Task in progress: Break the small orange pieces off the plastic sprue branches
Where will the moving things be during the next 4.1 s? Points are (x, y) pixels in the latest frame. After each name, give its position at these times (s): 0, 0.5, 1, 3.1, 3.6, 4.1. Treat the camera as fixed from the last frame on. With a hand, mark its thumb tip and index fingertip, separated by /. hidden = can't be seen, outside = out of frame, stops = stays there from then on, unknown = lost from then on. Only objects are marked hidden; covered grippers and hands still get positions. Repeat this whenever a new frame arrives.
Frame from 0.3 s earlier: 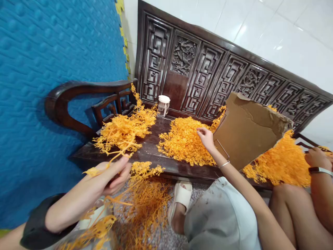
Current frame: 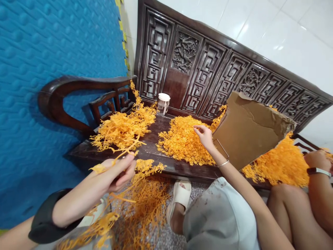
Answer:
orange plastic sprue branch: (124, 154) (120, 154) (120, 159) hidden hidden (143, 181)
right hand: (195, 129)/(193, 128) (184, 132)/(180, 129) (159, 162)/(153, 156) (202, 130)/(202, 132) (199, 133)/(197, 132) (196, 134)/(195, 132)

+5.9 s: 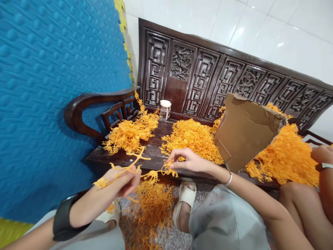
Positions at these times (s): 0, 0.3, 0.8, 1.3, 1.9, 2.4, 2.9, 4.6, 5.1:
orange plastic sprue branch: (136, 163) (143, 166) (130, 165) (117, 164) (129, 162) (128, 160) (134, 157) hidden hidden
left hand: (136, 167)/(123, 193) (144, 170)/(129, 197) unknown
right hand: (170, 168)/(170, 165) (175, 164)/(177, 162) (204, 143)/(204, 142) (206, 140)/(205, 139) (202, 139)/(200, 139) (205, 139)/(203, 139) (168, 173)/(162, 158) (205, 140)/(203, 142) (205, 138)/(203, 137)

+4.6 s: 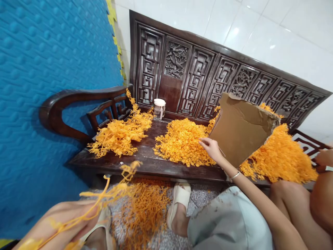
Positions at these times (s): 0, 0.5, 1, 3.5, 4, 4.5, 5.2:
right hand: (199, 141)/(198, 142) (200, 139)/(197, 137) (200, 139)/(198, 138) (190, 166)/(193, 170) (201, 140)/(201, 140) (169, 150)/(169, 148) (146, 181)/(151, 171)

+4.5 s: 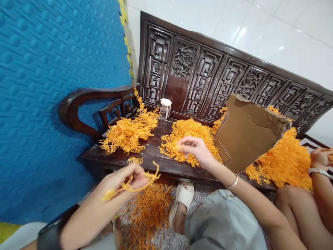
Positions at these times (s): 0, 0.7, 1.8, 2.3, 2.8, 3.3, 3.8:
orange plastic sprue branch: hidden (151, 184) (139, 168) (140, 172) (142, 175) (141, 169) (144, 169)
right hand: (179, 149)/(178, 147) (162, 177)/(164, 169) (162, 172)/(161, 170) (165, 184)/(159, 170) (166, 183)/(169, 174) (163, 180)/(171, 173) (169, 168)/(169, 172)

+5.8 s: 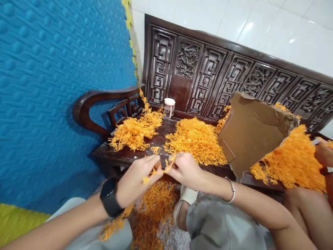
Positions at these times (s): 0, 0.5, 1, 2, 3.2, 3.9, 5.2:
orange plastic sprue branch: (162, 167) (151, 160) (149, 176) (132, 172) (148, 170) (127, 162) (131, 172)
small orange plastic flower piece: hidden (161, 167) (164, 177) (168, 196) (167, 176) hidden hidden
left hand: (163, 167)/(157, 173) (157, 169)/(157, 180) (158, 179)/(163, 180) (142, 216)/(168, 204) (163, 176)/(163, 180) (139, 168)/(138, 175) (137, 144)/(145, 164)
right hand: (165, 166)/(176, 171) (182, 157)/(179, 158) (174, 182)/(167, 169) (183, 202)/(177, 206) (177, 179)/(173, 174) (217, 133)/(217, 135) (173, 155)/(170, 155)

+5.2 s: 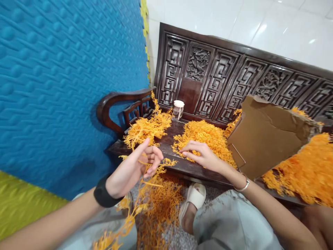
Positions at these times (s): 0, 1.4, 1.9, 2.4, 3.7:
orange plastic sprue branch: (148, 167) (151, 171) (137, 164) (122, 155) (140, 160)
left hand: (154, 142)/(160, 160) (171, 174)/(152, 206) unknown
right hand: (184, 154)/(180, 154) (193, 168)/(195, 167) (221, 142)/(223, 141) (216, 139)/(213, 136) (189, 156)/(185, 158)

